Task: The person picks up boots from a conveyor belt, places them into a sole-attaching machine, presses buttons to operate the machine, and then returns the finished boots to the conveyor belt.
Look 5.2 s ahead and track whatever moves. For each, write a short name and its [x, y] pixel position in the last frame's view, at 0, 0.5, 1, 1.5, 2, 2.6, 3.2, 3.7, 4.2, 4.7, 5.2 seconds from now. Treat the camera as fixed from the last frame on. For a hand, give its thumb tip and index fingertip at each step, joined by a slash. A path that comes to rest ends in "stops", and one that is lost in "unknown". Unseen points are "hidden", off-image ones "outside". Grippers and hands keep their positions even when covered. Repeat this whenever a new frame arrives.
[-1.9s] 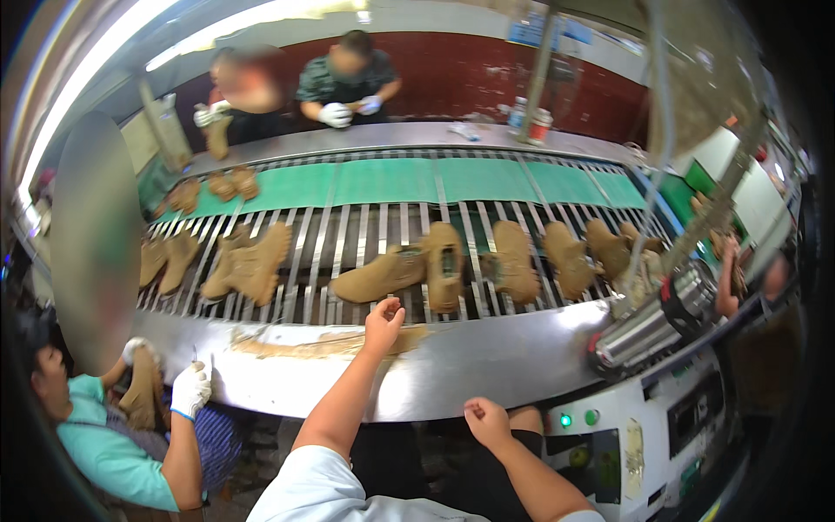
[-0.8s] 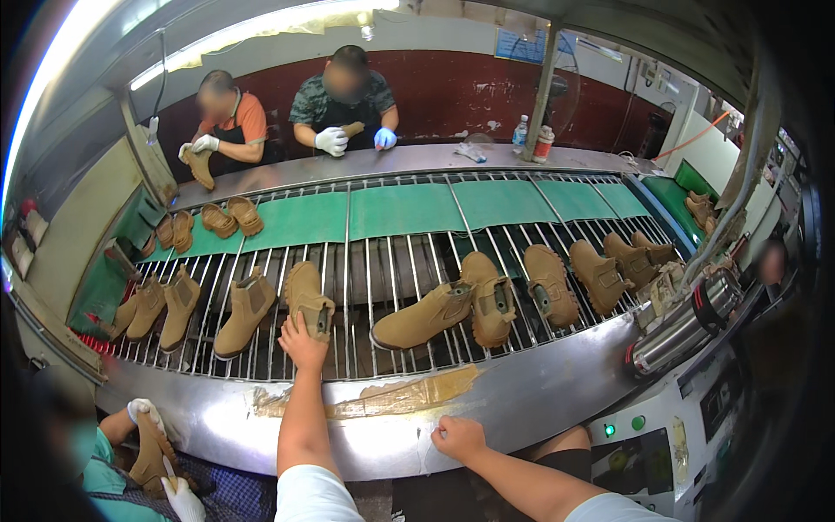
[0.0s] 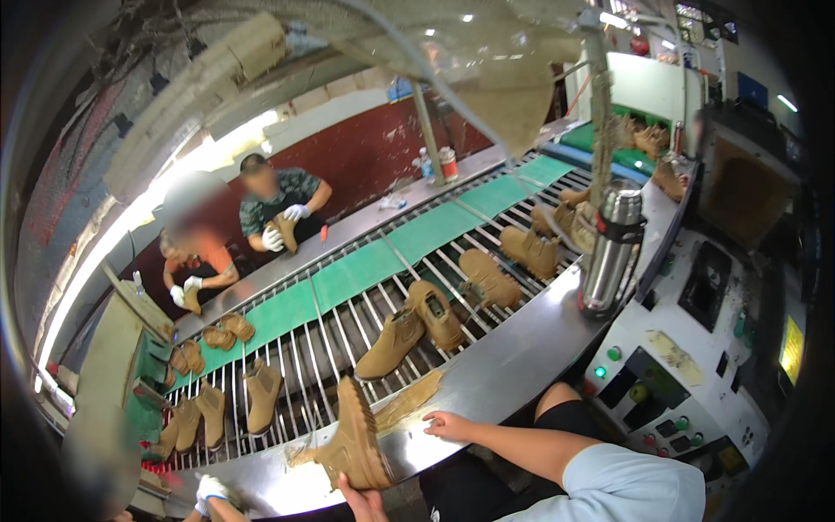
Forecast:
tan suede boot with lug sole: [352, 441] [565, 394] [616, 414] [614, 416] [637, 399] [690, 352] [715, 275] [710, 277] [710, 272] stops
left hand: [339, 471]/[343, 456] [462, 439]/[479, 427] [541, 441]/[545, 437] [555, 459]/[544, 429] [579, 447]/[577, 410] [558, 427]/[563, 420] [437, 429]/[437, 437] [439, 428]/[439, 434] [438, 426]/[437, 433] [449, 417]/[447, 417] [593, 365]/[597, 363]
right hand: [427, 432]/[427, 419] [571, 412]/[564, 378] [607, 442]/[626, 369] [607, 433]/[616, 369] [627, 422]/[647, 360] [693, 357]/[714, 320] [712, 255]/[736, 244] [700, 264]/[723, 257] [694, 282]/[707, 270] [690, 299]/[699, 283] [772, 353]/[785, 341]

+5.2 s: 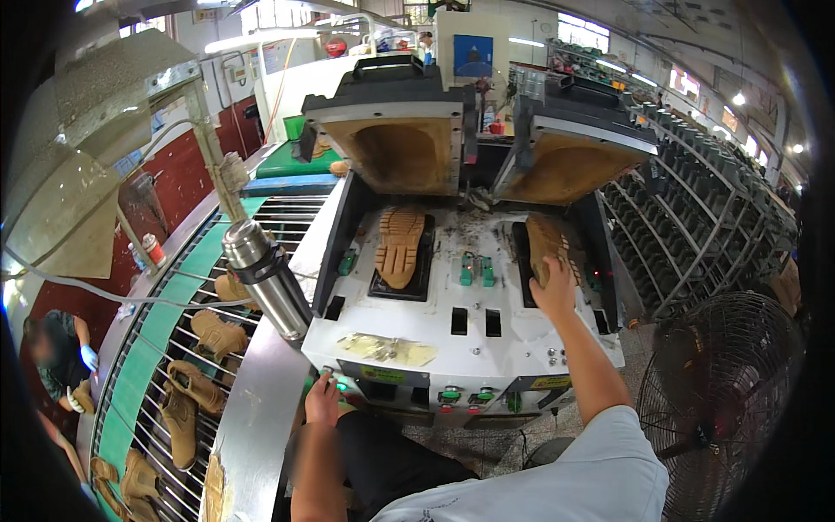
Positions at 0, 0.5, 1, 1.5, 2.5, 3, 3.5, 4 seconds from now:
tan suede boot with lug sole: [549, 248] [547, 253] [581, 284] [279, 426] [232, 486] stops
tan suede boot with lug sole: [135, 476] [135, 476] [135, 476] [135, 476] [135, 476] [135, 476] [138, 467] [145, 457]
left hand: [319, 382]/[327, 376] [298, 486]/[302, 489] [337, 477]/[336, 474] [261, 487]/[270, 451] [274, 500]/[240, 499] [194, 500]/[196, 502] [168, 484]/[165, 490] [126, 457]/[133, 469]
right hand: [531, 277]/[545, 258] [546, 254]/[570, 234] [562, 307]/[578, 294] [365, 485]/[331, 443] unknown

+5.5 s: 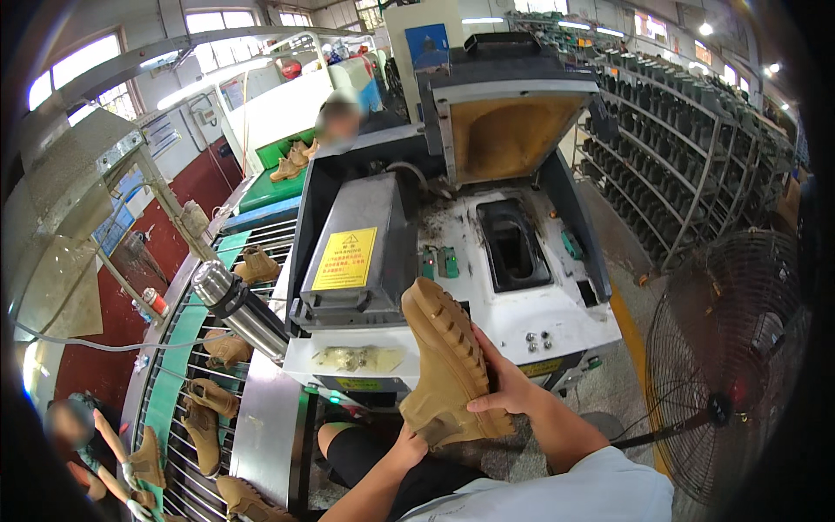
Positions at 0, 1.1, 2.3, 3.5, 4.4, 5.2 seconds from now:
tan suede boot with lug sole: [450, 369] [512, 232] [511, 243] hidden hidden hidden
tan boot upper without sole: [202, 436] [202, 436] [202, 436] [202, 436] [216, 421] [173, 500]
left hand: [438, 423]/[438, 394] [381, 427]/[381, 435] [334, 467]/[329, 464] [263, 519]/[266, 512] [216, 443]/[224, 442] outside
right hand: [467, 408]/[474, 324] [504, 225]/[529, 207] [459, 428]/[463, 427] [366, 450]/[368, 449] [359, 456]/[363, 457] [365, 451]/[367, 451]

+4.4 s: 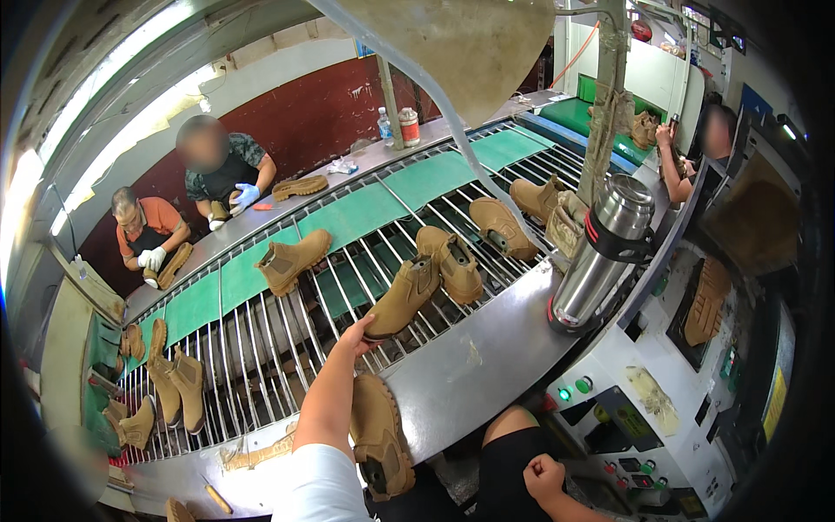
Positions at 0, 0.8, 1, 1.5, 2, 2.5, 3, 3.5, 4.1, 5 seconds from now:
tan suede boot with lug sole: [706, 301] [706, 301] [706, 301] [706, 301] [706, 301] [706, 301] [706, 301] [705, 298] [723, 293] [385, 404]
tan suede boot with lug sole: [378, 435] [378, 435] [378, 435] [378, 435] [378, 435] [373, 422] [371, 288] [409, 280] stops
tan boot upper without sole: [402, 299] [274, 355] [256, 377] [234, 276] [235, 258] stops
left hand: [373, 314]/[378, 317] [266, 404]/[276, 393] [258, 428]/[267, 416] [208, 293]/[224, 285] [314, 401]/[321, 389] [389, 453]/[349, 435] [360, 282]/[339, 275] [417, 325]/[412, 322] [423, 429]/[425, 429] [359, 425]/[375, 408]
right hand: [530, 465]/[534, 469] [532, 460]/[535, 462] [533, 460]/[536, 462] [534, 461]/[536, 464] [532, 462]/[536, 464] [526, 464]/[530, 464] [550, 459]/[553, 455] [700, 301]/[730, 291] [741, 271]/[737, 278] [527, 451]/[521, 441]

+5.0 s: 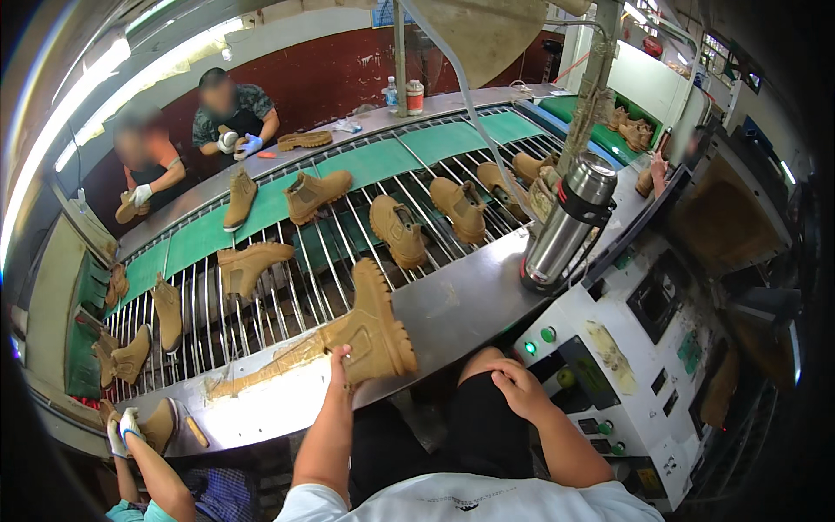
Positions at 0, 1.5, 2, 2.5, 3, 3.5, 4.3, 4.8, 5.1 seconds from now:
tan suede boot with lug sole: [370, 331] [353, 251] stops
tan suede boot with lug sole: [316, 194] [318, 196] [277, 204] [463, 353] [487, 386] [574, 353] [668, 293] [662, 286] [666, 284]
left hand: [346, 347]/[360, 336] [288, 198]/[293, 212] [253, 181]/[260, 196] [350, 389]/[356, 411] [437, 432]/[438, 414] [535, 399]/[541, 374] [410, 353]/[410, 360] stops
right hand: [495, 375]/[489, 368] [386, 304]/[394, 306] [373, 305]/[379, 300] [463, 380]/[440, 354] [495, 434]/[517, 378] [591, 417]/[624, 339] [675, 270]/[684, 280] [656, 272]/[679, 278] [661, 279]/[672, 278]

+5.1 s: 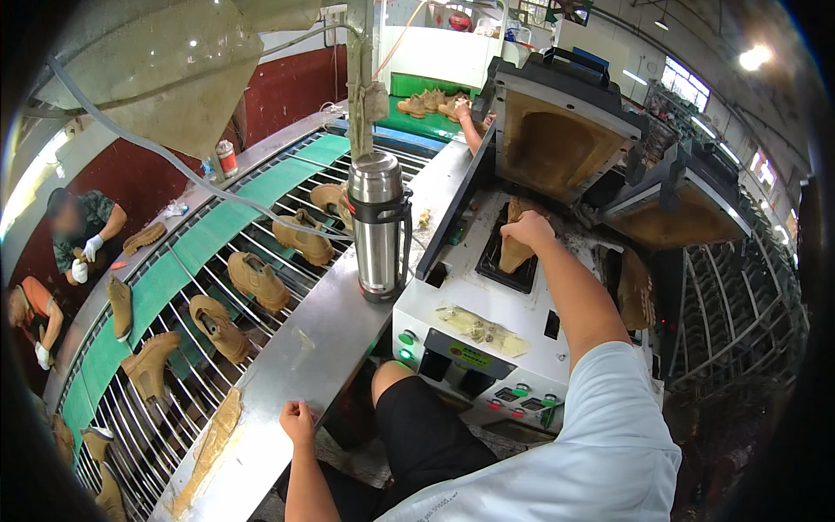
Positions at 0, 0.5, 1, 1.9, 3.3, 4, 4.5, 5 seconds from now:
left hand: [302, 401]/[304, 408] [300, 402]/[303, 408] [279, 410]/[271, 405] [320, 379]/[325, 380] [437, 369]/[443, 369] unknown
right hand: [508, 235]/[523, 228] [505, 245]/[519, 235] [496, 280]/[516, 255] [496, 267]/[512, 233] [503, 263]/[513, 237] [502, 266]/[512, 257] stops

